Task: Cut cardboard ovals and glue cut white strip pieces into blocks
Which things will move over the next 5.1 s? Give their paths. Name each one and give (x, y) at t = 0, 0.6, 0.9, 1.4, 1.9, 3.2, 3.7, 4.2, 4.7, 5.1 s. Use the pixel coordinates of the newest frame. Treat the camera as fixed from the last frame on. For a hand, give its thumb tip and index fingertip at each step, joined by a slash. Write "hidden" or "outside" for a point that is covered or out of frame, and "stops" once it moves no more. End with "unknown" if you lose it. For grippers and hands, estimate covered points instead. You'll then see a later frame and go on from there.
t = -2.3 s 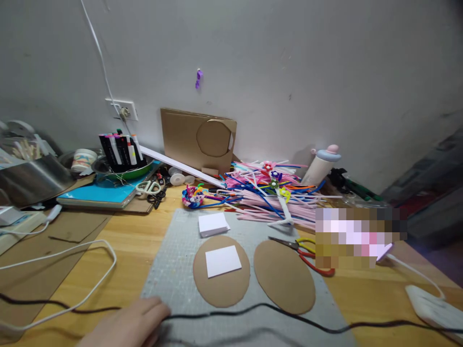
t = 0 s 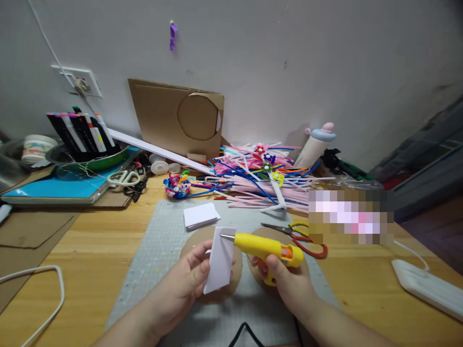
yellow hot glue gun: (271, 251) (277, 249) (278, 246) (268, 250) (269, 260) (268, 259) (262, 261) (266, 254) (260, 263) (256, 264)
white rectangular card piece: (220, 259) (217, 256) (214, 255) (211, 248) (216, 251) (207, 239) (213, 249) (208, 243) (199, 235) (199, 236)
left hand: (214, 263)/(229, 244) (205, 259)/(227, 245) (202, 256)/(225, 243) (207, 254)/(215, 236) (208, 249)/(227, 246) (195, 240)/(215, 233) (202, 254)/(219, 233) (194, 246)/(212, 230) (194, 240)/(200, 221) (199, 247)/(204, 219)
right hand: (265, 254)/(257, 259) (267, 253)/(269, 264) (267, 250)/(270, 259) (258, 255)/(258, 254) (263, 270)/(255, 269) (259, 268)/(255, 266) (260, 268)/(252, 272) (261, 259)/(263, 268) (256, 273)/(250, 268) (254, 272)/(252, 274)

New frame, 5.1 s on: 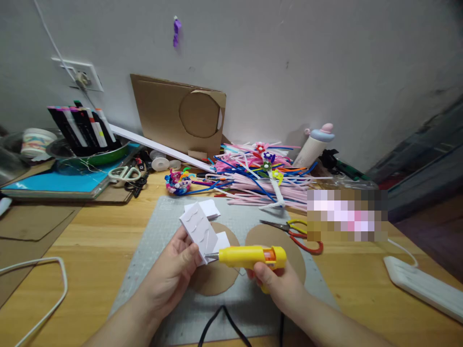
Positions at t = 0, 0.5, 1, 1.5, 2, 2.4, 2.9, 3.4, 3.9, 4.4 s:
yellow hot glue gun: (255, 256) (263, 245) (260, 246) (267, 246) (263, 238) (268, 234) (268, 239) (265, 248) (258, 252) (269, 244)
white rectangular card piece: (199, 231) (197, 232) (202, 235) (205, 236) (206, 240) (215, 248) (209, 243) (201, 235) (194, 229) (219, 253)
left hand: (201, 239)/(205, 213) (198, 239)/(205, 216) (203, 244)/(208, 220) (190, 233)/(209, 220) (195, 236)/(214, 226) (209, 246)/(223, 234) (201, 241)/(217, 227) (190, 234)/(206, 219) (186, 228)/(195, 214) (213, 253)/(224, 238)
right hand: (253, 263)/(251, 267) (257, 248)/(255, 253) (255, 251)/(254, 251) (264, 251)/(254, 254) (263, 234)/(251, 251) (265, 233)/(259, 245) (264, 242)/(263, 254) (260, 250)/(263, 264) (254, 257)/(251, 254) (264, 247)/(255, 254)

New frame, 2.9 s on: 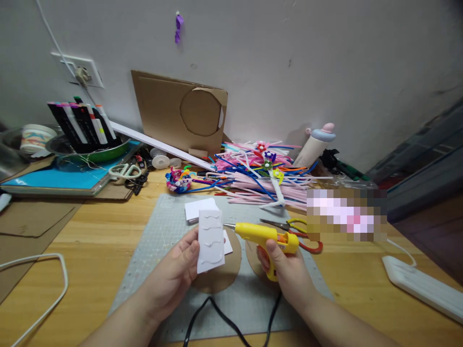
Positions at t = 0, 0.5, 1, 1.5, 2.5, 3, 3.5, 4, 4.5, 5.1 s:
yellow hot glue gun: (269, 237) (264, 246) (258, 249) (271, 241) (267, 248) (260, 257) (255, 261) (256, 254) (267, 236) (286, 248)
white rectangular card piece: (211, 241) (202, 233) (195, 226) (220, 251) (218, 249) (214, 244) (211, 239) (209, 236) (198, 226) (177, 217)
left hand: (202, 239)/(218, 225) (191, 231)/(207, 217) (187, 225)/(196, 212) (214, 251)/(225, 236) (212, 250)/(224, 236) (210, 241)/(222, 231) (206, 236)/(217, 226) (206, 238)/(212, 225) (191, 224)/(201, 217) (168, 220)/(176, 210)
right hand: (264, 240)/(264, 253) (261, 248)/(263, 262) (254, 255)/(252, 252) (264, 245)/(256, 252) (262, 252)/(260, 257) (254, 266)/(254, 265) (250, 272)/(254, 278) (251, 261)/(252, 249) (264, 234)/(256, 246) (288, 246)/(294, 268)

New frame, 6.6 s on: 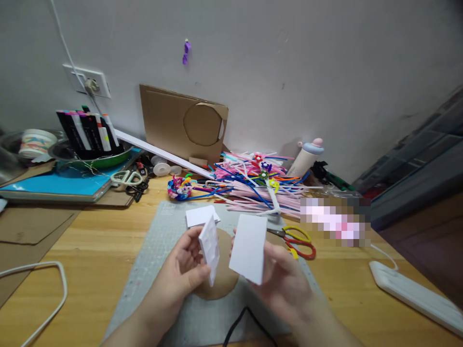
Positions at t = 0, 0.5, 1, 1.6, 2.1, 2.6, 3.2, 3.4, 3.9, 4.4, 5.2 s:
white rectangular card piece: (210, 248) (194, 234) (192, 237) (185, 232) (191, 237) (190, 233) (218, 256) stops
white rectangular card piece: (248, 248) (258, 241) (238, 285) (305, 336) hidden hidden (236, 257) (231, 258) (227, 255) stops
left hand: (212, 262)/(207, 228) (186, 231)/(197, 221) (182, 233)/(196, 225) (176, 227)/(191, 223) (179, 233)/(192, 224) (183, 230)/(198, 224) (216, 280)/(220, 244) (221, 279)/(223, 247) (221, 277)/(219, 245) (221, 276)/(221, 246) (219, 277)/(224, 247)
right hand: (260, 243)/(239, 232) (265, 229)/(244, 233) (247, 301)/(248, 270) (294, 324)/(268, 308) unknown

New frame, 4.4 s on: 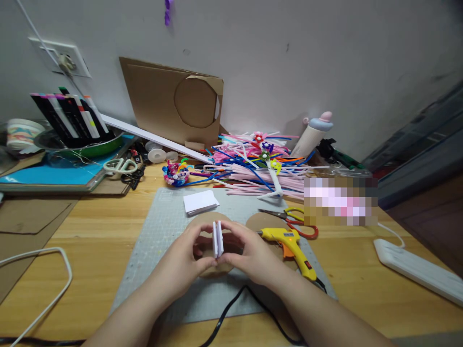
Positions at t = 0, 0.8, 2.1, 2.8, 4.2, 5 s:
white rectangular card piece: (216, 239) (216, 239) (209, 237) (209, 246) (213, 247) (214, 239)
white rectangular card piece: (220, 239) (220, 238) (213, 237) (211, 244) (213, 244) (214, 236)
left hand: (219, 259)/(218, 230) (216, 259)/(221, 230) (219, 256)/(216, 226) (210, 232)/(208, 218) (217, 246)/(214, 248) (213, 242)/(210, 250)
right hand: (220, 263)/(213, 223) (219, 263)/(213, 224) (225, 252)/(227, 212) (225, 253)/(223, 251) (231, 249)/(220, 234) (228, 256)/(206, 238)

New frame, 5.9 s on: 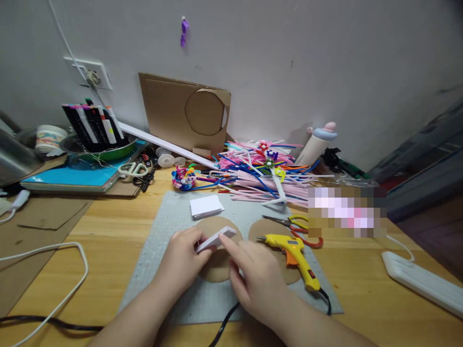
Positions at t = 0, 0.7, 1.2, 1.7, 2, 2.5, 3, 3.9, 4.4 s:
white rectangular card piece: (216, 240) (215, 242) (216, 232) (221, 247) (221, 243) (221, 242) (205, 232) (207, 245) (214, 246)
white rectangular card piece: (216, 237) (215, 239) (216, 229) (223, 244) (224, 242) (223, 241) (207, 231) (208, 244) (214, 244)
left hand: (211, 246)/(206, 253) (205, 248)/(206, 254) (212, 240)/(211, 237) (223, 256)/(213, 227) (223, 260)/(219, 231) (227, 256)/(226, 230) (218, 242)/(207, 225) (207, 229)/(210, 218) (212, 257)/(216, 230)
right hand: (234, 262)/(218, 236) (226, 273)/(206, 243) (243, 240)/(243, 220) (222, 251)/(227, 252) (217, 259)/(226, 250) (221, 260)/(215, 227) (217, 263)/(218, 227) (234, 250)/(229, 237) (293, 260)/(297, 254)

